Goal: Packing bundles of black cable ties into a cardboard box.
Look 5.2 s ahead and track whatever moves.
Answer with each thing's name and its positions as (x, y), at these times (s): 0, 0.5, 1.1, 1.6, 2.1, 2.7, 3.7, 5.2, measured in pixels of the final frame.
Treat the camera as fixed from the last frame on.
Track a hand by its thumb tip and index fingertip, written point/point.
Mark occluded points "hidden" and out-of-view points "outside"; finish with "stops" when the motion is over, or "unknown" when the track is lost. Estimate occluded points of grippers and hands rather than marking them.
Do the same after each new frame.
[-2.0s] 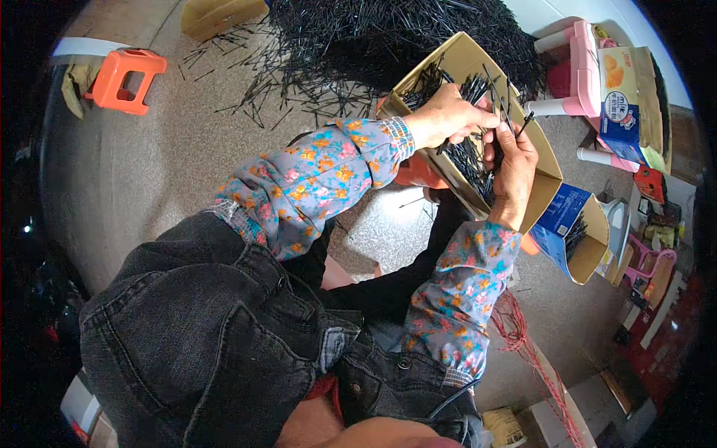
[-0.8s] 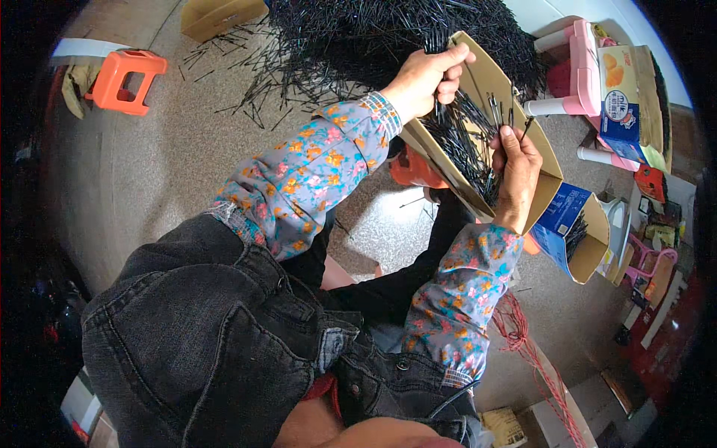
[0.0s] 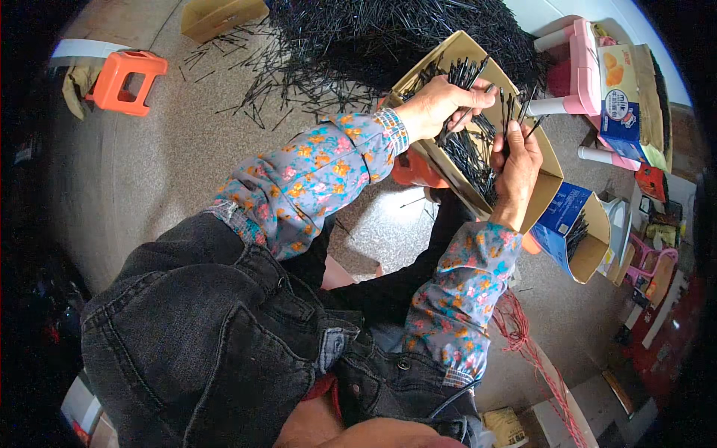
thick bundle of black cable ties: (457, 90) (459, 70) (466, 89) (465, 90) (435, 68) (459, 62) (464, 120) (451, 99)
small bunch of black cable ties: (513, 119) (513, 120) (508, 114) (511, 118) (505, 115) (491, 123) hidden hidden
left hand: (491, 99)/(492, 100) (483, 83)/(476, 77) (496, 101)/(499, 102) (497, 106)/(499, 98) (476, 73)/(473, 74) (483, 60)/(482, 76) (493, 129)/(482, 146) (476, 84)/(484, 91)
right hand: (515, 122)/(507, 128) (516, 122)/(509, 126) (509, 116)/(502, 120) (508, 119)/(504, 120) (500, 118)/(495, 121) (488, 128)/(482, 121) (504, 137)/(505, 113) (503, 173)/(504, 182)

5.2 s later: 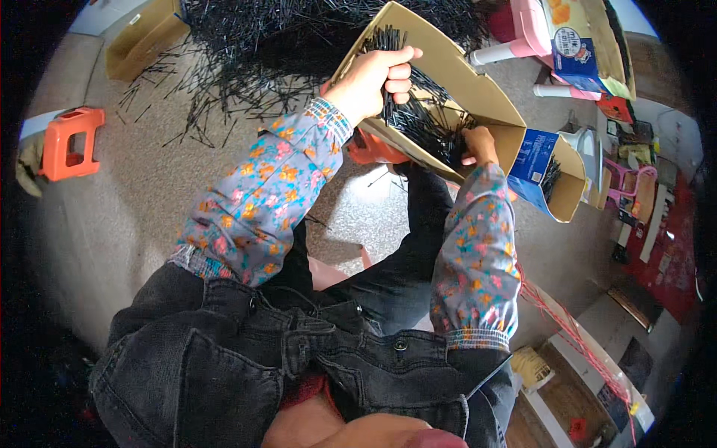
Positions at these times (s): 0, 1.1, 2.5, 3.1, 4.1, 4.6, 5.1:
thick bundle of black cable ties: (388, 73) (395, 69) (384, 52) (397, 68) (400, 98) (414, 93) (416, 96)
small bunch of black cable ties: hidden (467, 96) (439, 101) (452, 88) (491, 109) (462, 91) (471, 95)
left hand: (410, 52)/(421, 57) (430, 63)/(429, 68) (413, 40)/(424, 51) (424, 52)/(426, 72) (430, 90)/(430, 104) (445, 103)/(442, 110) (444, 110)/(438, 115)
right hand: (459, 129)/(462, 137) (469, 94)/(457, 85) (445, 102)/(429, 108) (456, 99)/(449, 92) (509, 99)/(487, 97) (468, 87)/(456, 83) (480, 88)/(471, 93)

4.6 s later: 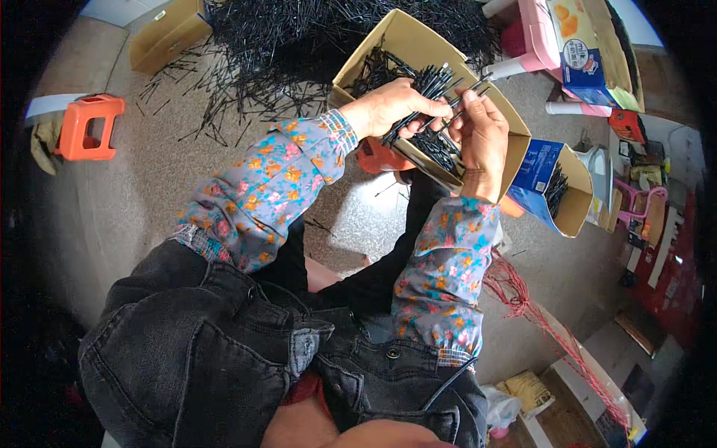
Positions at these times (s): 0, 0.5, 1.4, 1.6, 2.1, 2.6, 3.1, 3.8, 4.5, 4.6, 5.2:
thick bundle of black cable ties: (419, 99) (421, 101) (416, 93) (418, 87) (423, 101) (392, 64) (395, 55) (406, 71) (411, 71) (401, 64) (409, 69)
small bunch of black cable ties: hidden hidden hidden hidden hidden hidden hidden (468, 94) (458, 90) (458, 87) (448, 86)
left hand: (448, 108)/(447, 116) (447, 116)/(443, 121) (446, 106)/(439, 110) (445, 90)/(439, 105) (452, 101)/(450, 118) (410, 43)/(421, 49) (418, 39)/(430, 49) (441, 75)/(436, 75) (439, 74)/(437, 82) (429, 59)/(431, 71) (443, 79)/(427, 76)
right hand: (472, 94)/(461, 91) (484, 94)/(476, 100) (480, 97)/(474, 101) (470, 96)/(463, 102) (466, 92)/(458, 93) (444, 131)/(445, 129) (442, 133)/(447, 127) (472, 110)/(458, 118) (458, 102)/(441, 107) (460, 102)/(443, 105) (448, 106)/(435, 109)

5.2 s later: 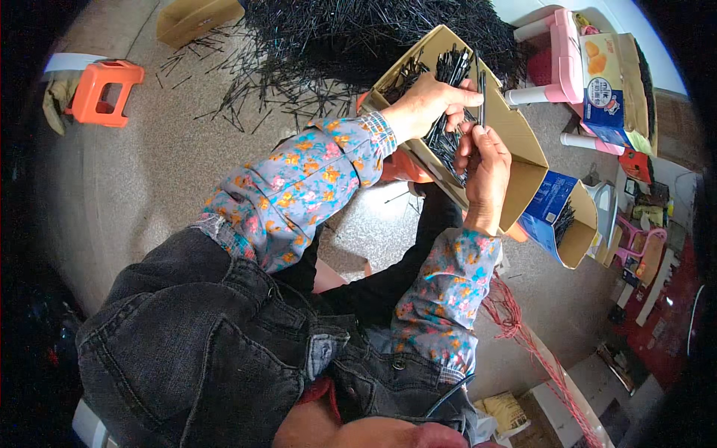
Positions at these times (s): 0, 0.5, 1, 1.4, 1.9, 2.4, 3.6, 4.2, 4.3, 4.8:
thick bundle of black cable ties: (447, 85) (434, 79) (446, 81) (444, 83) (432, 93) (451, 135) (425, 75) (417, 77) (424, 79) (437, 91)
small bunch of black cable ties: (482, 108) (486, 109) (479, 111) (474, 111) (456, 126) (475, 144) hidden hidden hidden hidden
small bunch of black cable ties: hidden hidden hidden hidden hidden hidden hidden (463, 119) (477, 114) (509, 121)
left hand: (478, 101)/(464, 94) (470, 91)/(463, 91) (481, 92)/(466, 93) (476, 96)/(461, 97) (459, 80)/(448, 97) (468, 142)/(458, 151) (449, 56)/(459, 65) (442, 55)/(450, 67) (447, 59)/(454, 71) (469, 86)/(473, 91)
right hand: (479, 127)/(466, 128) (491, 127)/(473, 131) (488, 130)/(472, 144) (482, 130)/(467, 147) (474, 146)/(460, 156) (478, 148)/(480, 152) (451, 144)/(453, 145) (460, 140)/(465, 136) (473, 136)/(477, 134) (503, 135)/(490, 139)

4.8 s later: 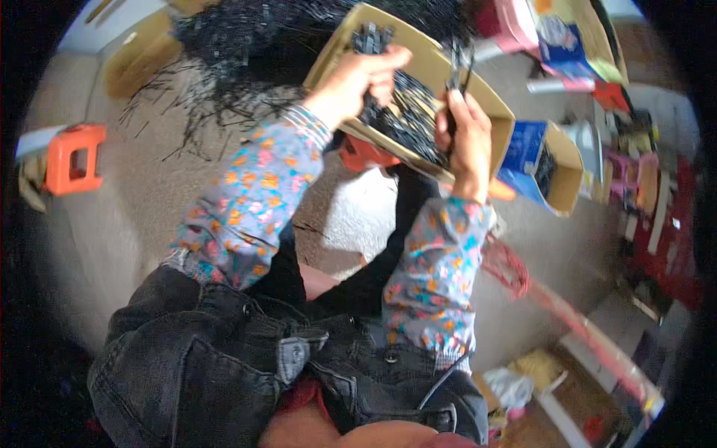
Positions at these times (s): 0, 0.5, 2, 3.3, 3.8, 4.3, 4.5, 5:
thick bundle of black cable ties: (371, 69) (372, 60) (382, 76) (365, 62) (368, 63) (390, 73) (378, 69) (371, 96)
small bunch of black cable ties: (456, 78) (426, 75) (460, 90) (427, 83) (440, 82) (425, 89) (426, 91) (392, 102)
left hand: (402, 55)/(408, 58) (403, 53)/(399, 55) (404, 59)/(415, 66) (397, 47)/(391, 61) (387, 41)/(395, 54) (423, 77)/(414, 84) (412, 67)/(404, 75) (402, 84)/(398, 102)
right hand: (453, 94)/(441, 102) (426, 90)/(413, 97) (460, 88)/(440, 88) (426, 94)/(412, 102) (442, 94)/(423, 113) (433, 95)/(413, 119) (439, 96)/(423, 111) (412, 114)/(407, 119)

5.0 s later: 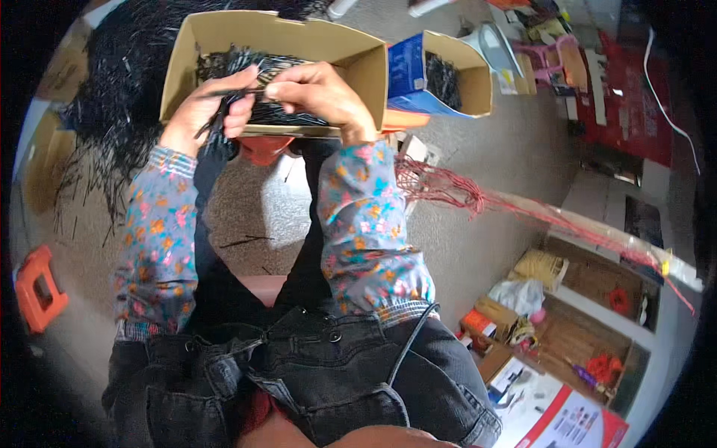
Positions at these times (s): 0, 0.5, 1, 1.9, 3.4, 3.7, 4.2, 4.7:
thick bundle of black cable ties: (226, 96) (238, 84) (241, 83) (255, 82) (232, 77) (250, 73) (245, 77) (285, 72)
small bunch of black cable ties: (249, 91) (326, 69) (292, 73) (289, 73) hidden hidden hidden hidden
left hand: (251, 70)/(254, 88) (255, 73)/(270, 66) (266, 71)/(277, 60) (283, 79)/(287, 69) (230, 42)/(243, 49) (247, 42)/(257, 47) (267, 54)/(276, 50) (262, 65)/(287, 54)
right hand: (271, 93)/(271, 100) (325, 64)/(319, 66) (300, 55)/(298, 58) (295, 48)/(296, 59) (325, 41)/(278, 57) (312, 48)/(270, 53) (246, 94)/(237, 113) (289, 105)/(299, 114)

